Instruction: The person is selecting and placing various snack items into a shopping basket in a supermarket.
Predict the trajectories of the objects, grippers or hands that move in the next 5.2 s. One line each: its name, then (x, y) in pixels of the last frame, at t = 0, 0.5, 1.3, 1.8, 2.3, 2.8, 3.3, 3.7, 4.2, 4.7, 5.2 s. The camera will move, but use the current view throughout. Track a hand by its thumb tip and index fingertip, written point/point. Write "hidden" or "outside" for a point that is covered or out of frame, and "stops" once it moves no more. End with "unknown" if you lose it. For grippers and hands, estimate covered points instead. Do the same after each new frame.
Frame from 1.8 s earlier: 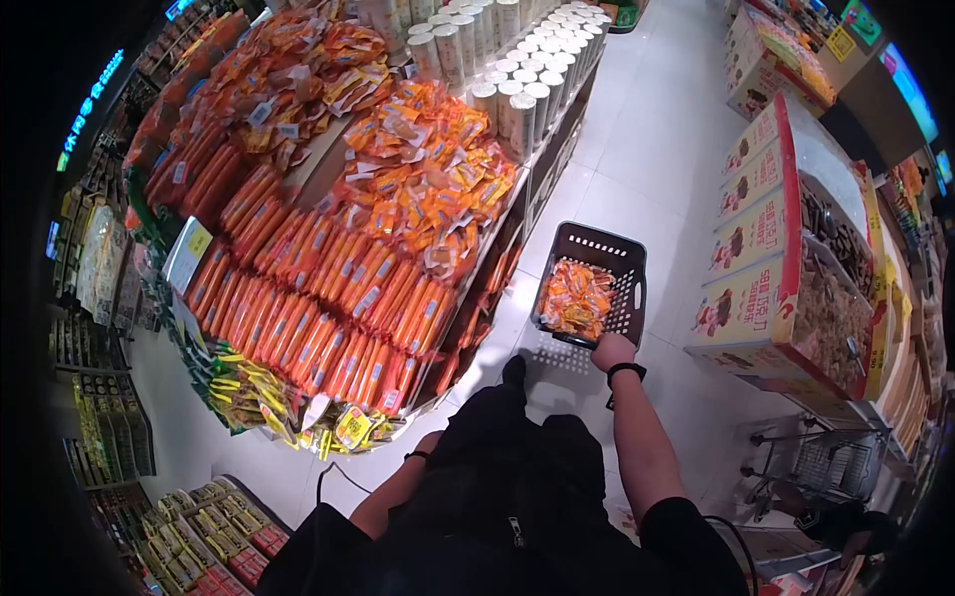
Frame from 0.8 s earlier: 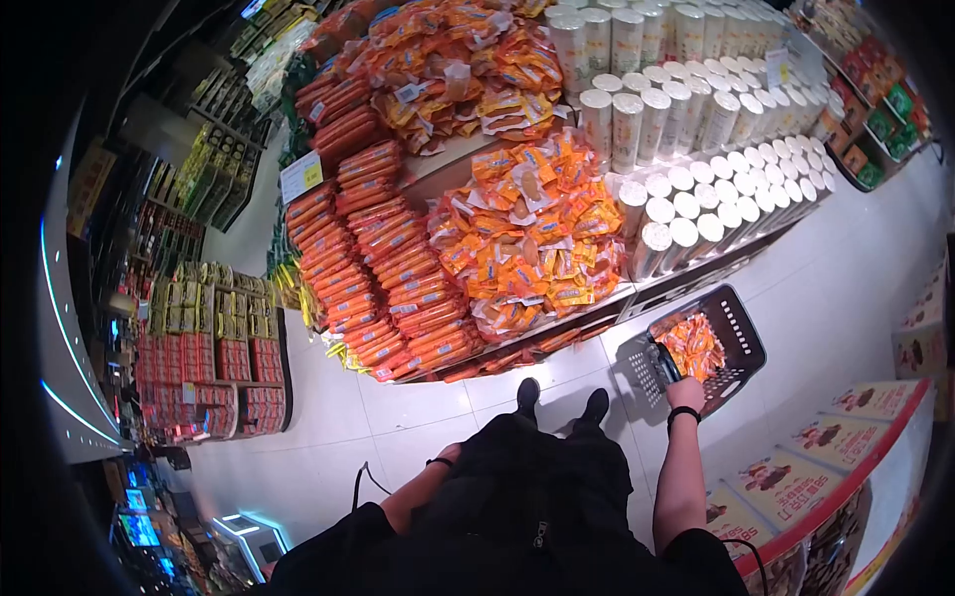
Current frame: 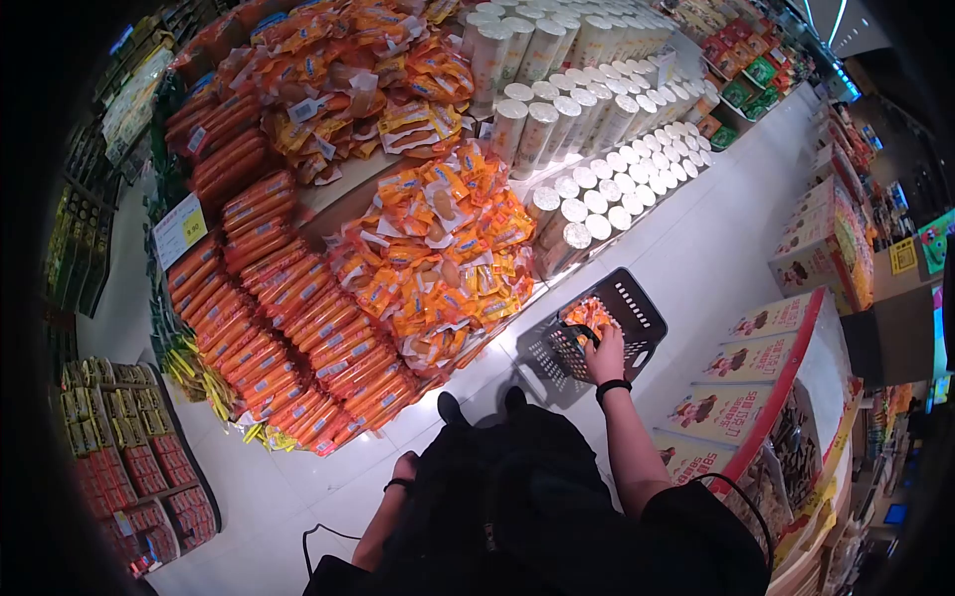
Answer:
black plastic shopping basket: (609, 325) (643, 299) stops
white cylindrical noodle pack: (571, 243) (571, 242) (621, 232) (623, 256) (629, 259) (624, 254) (625, 255) (629, 261) stops
left hand: (417, 457)/(419, 462) (437, 417)/(435, 427) (640, 255)/(607, 213) (635, 282)/(603, 243) (648, 292)/(605, 254) (646, 283)/(604, 246) (646, 283)/(605, 248) (650, 290)/(610, 256) stops
right hand: (592, 342)/(603, 327) (548, 254)/(573, 255) (621, 291)/(615, 245) (638, 271)/(634, 222) (638, 278)/(636, 234) (632, 275)/(642, 234) (633, 276)/(642, 235) (637, 281)/(647, 241) stops

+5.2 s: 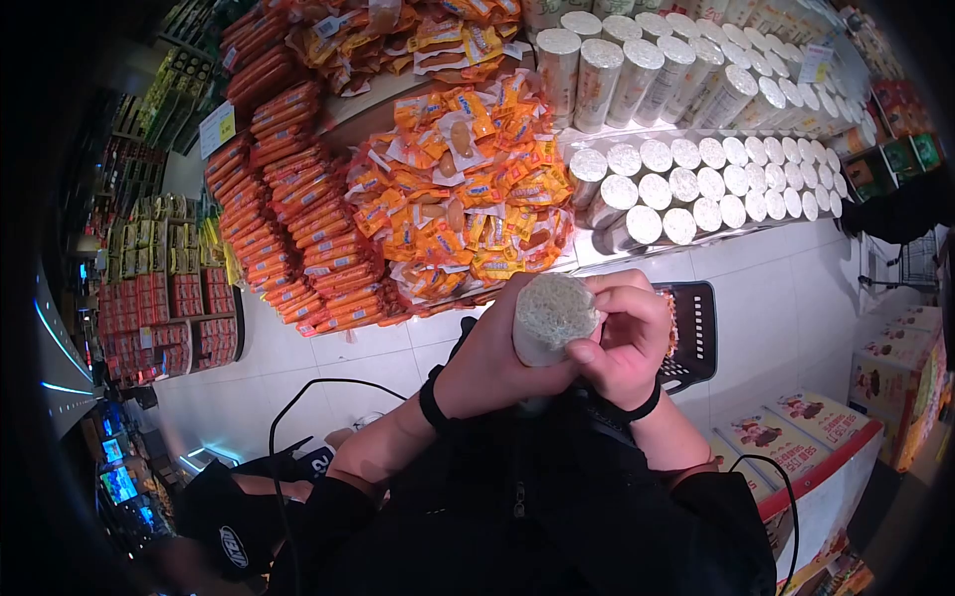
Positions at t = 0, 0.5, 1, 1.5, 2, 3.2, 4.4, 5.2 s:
left hand: (580, 367)/(561, 291) (574, 375)/(557, 291) (572, 383)/(554, 297) stops
right hand: (559, 350)/(600, 303) (553, 358)/(590, 304) (551, 362)/(579, 317) (547, 363)/(571, 321) (548, 358)/(575, 317) (550, 361)/(568, 314) (553, 367)/(554, 316) (549, 374)/(544, 308)

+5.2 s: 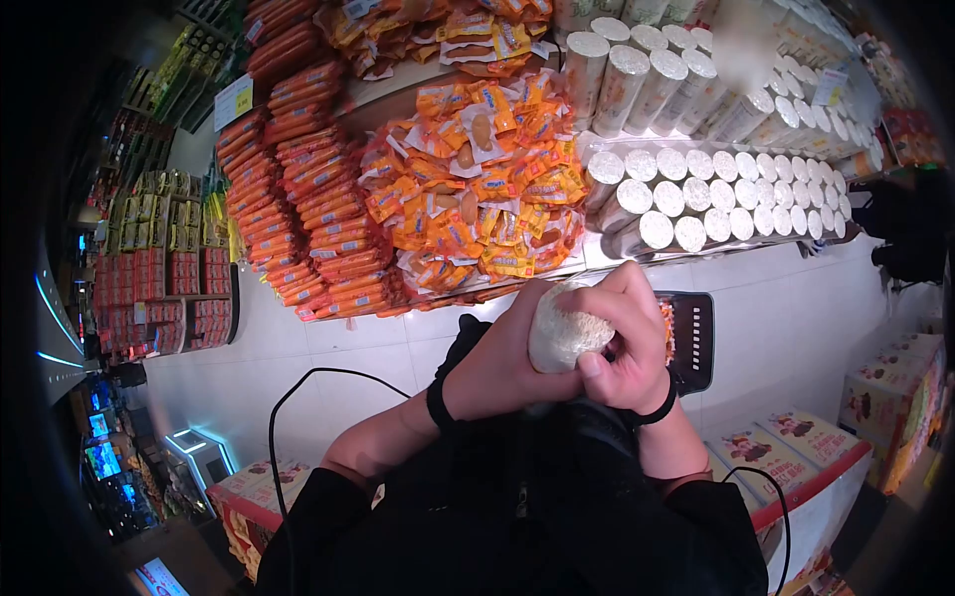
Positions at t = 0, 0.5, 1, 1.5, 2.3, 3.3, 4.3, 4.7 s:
black plastic shopping basket: (683, 341) (683, 341) (683, 341) (683, 341) (683, 341) (683, 341) (711, 328) (722, 331)
white cylindrical noodle pack: (569, 328) (520, 322) (454, 329) (433, 333) (601, 245) (624, 230) (619, 234) (616, 232)
black smartphone: hidden hidden hidden hidden hidden (593, 263) (560, 294) (562, 295)
left hand: (587, 380)/(571, 296) (535, 367)/(531, 288) (459, 372)/(483, 291) (443, 371)/(461, 298) (491, 304)/(501, 273) (573, 244)/(573, 234) (622, 216)/(616, 220) (627, 217)/(619, 223)
right hand: (573, 362)/(570, 298) (517, 342)/(516, 280) (419, 333)/(444, 282) (403, 337)/(422, 286) (588, 256)/(616, 218) (629, 277)/(631, 265) (624, 331)/(616, 335) (627, 330)/(623, 334)

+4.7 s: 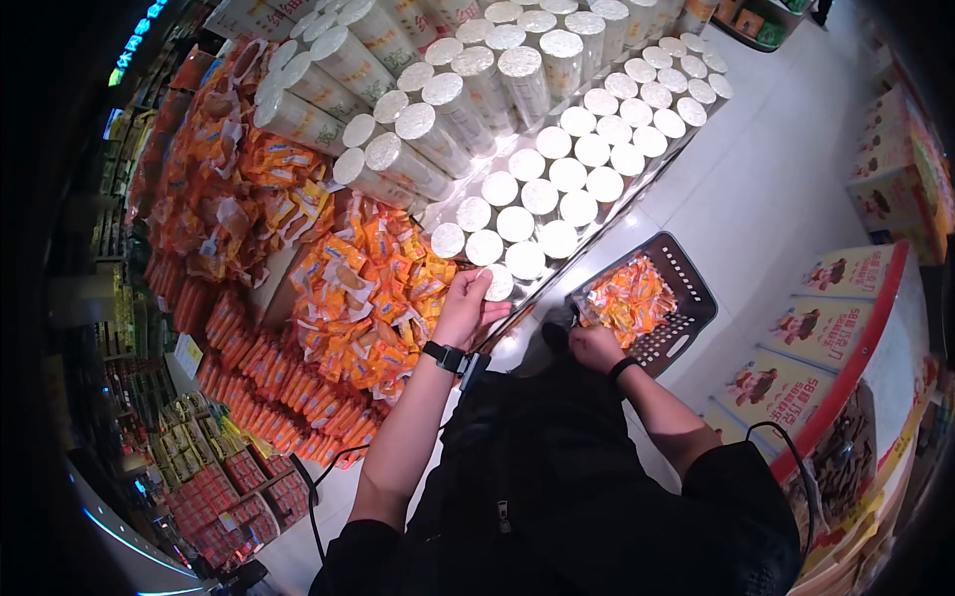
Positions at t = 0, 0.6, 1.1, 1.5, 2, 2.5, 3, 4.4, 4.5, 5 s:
black plastic shopping basket: (642, 304) (649, 300) (649, 299) (652, 292) (645, 283) (612, 291) (591, 317) (479, 440) (476, 440) (433, 471)
black smartphone: (475, 371) (478, 365) hidden hidden hidden (525, 533) (516, 536) hidden hidden hidden
left hand: (486, 272)/(489, 276) (486, 270)/(487, 274) (468, 303)/(473, 300) (455, 467)/(456, 469) (525, 510)/(532, 506) (532, 532)/(535, 530) (524, 551)/(529, 548) (352, 551)/(357, 549) (351, 554)/(356, 554) (334, 536)/(338, 535)
right hand: (576, 340)/(575, 345) (587, 328)/(584, 335) (593, 329)/(588, 335) (590, 339)/(594, 326) (596, 342)/(594, 329) (594, 378)/(602, 376) (568, 412)/(572, 410) (408, 512)/(411, 507) (407, 510)/(409, 506) (350, 518)/(353, 515)

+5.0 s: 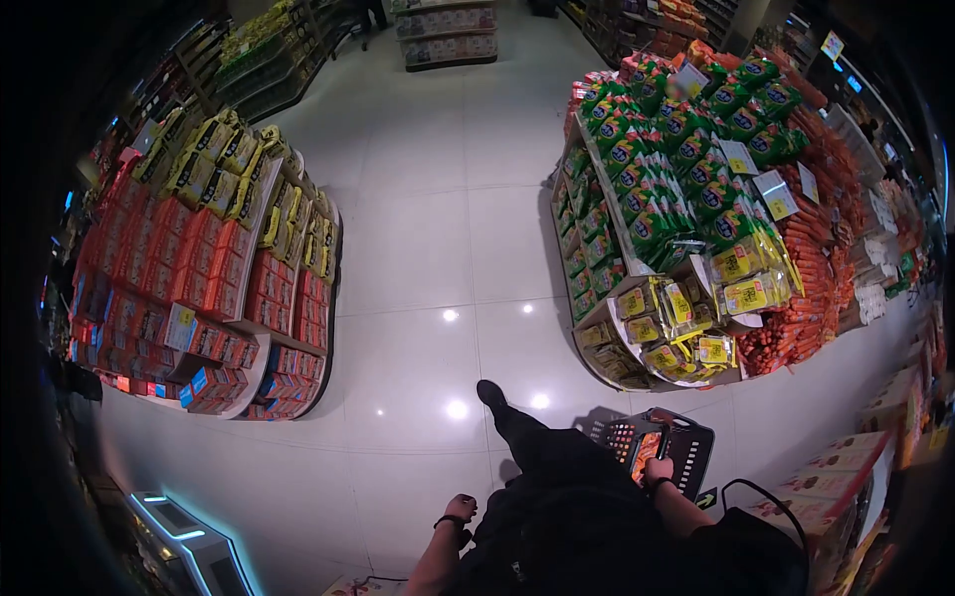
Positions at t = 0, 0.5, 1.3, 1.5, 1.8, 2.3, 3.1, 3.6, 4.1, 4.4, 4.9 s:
black plastic shopping basket: (662, 453) (627, 418) (560, 350) (565, 358) (578, 389) (643, 438) (750, 446) (796, 443) (822, 413) (832, 402) (851, 399)
black smartphone: hidden hidden hidden hidden (532, 355) (599, 398) (720, 438) (774, 440) (806, 424) (820, 412) (842, 398)
left hand: (474, 500)/(474, 501) (395, 370)/(396, 374) (452, 254)/(454, 254) (505, 295)/(518, 287) (530, 366)/(556, 351) (587, 409)/(603, 391) (716, 454)/(721, 432) (775, 454)/(772, 431) (809, 435)/(804, 416) (824, 425)/(818, 406) (846, 408)/(837, 395)
right hand: (651, 460)/(650, 458) (618, 423)/(616, 422) (504, 339)/(508, 357) (502, 342)/(509, 358) (511, 357)/(524, 364) (587, 407)/(589, 413) (709, 456)/(708, 458) (770, 452)/(770, 457) (802, 437)/(802, 437) (818, 428)/(816, 430) (837, 412)/(837, 413)

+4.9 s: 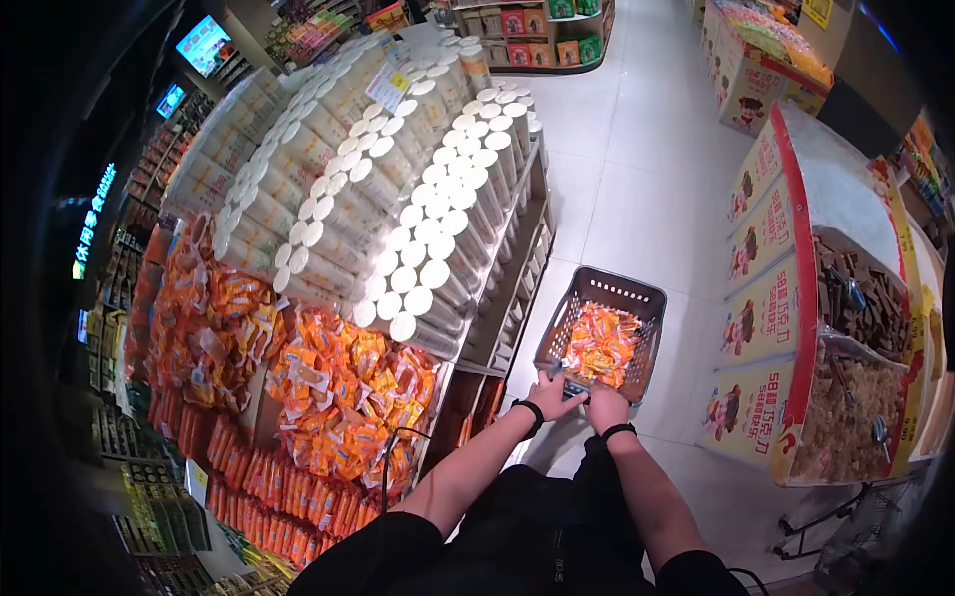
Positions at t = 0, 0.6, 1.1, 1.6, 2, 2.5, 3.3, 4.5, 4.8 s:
black plastic shopping basket: (603, 335) (630, 212) (620, 159) (619, 121) (592, 97) (558, 74) (491, 56) (386, 77) (365, 85)
black smartphone: (569, 384) (613, 253) (629, 201) (618, 150) (603, 117) (581, 82) (512, 60) (403, 73) (381, 79)
left hand: (585, 400)/(561, 380) (631, 258)/(602, 255) (643, 200)/(616, 199) (634, 147)/(609, 155) (615, 113)/(592, 121) (590, 76)/(573, 87) (518, 53)/(509, 66) (406, 66)/(401, 79) (383, 72)/(380, 84)
right hand: (586, 402)/(593, 397) (631, 267)/(635, 266) (646, 206)/(650, 206) (634, 160)/(633, 161) (617, 124)/(616, 125) (597, 86)/(598, 88) (519, 57)/(519, 59) (409, 70)/(410, 71) (384, 77)/(385, 78)

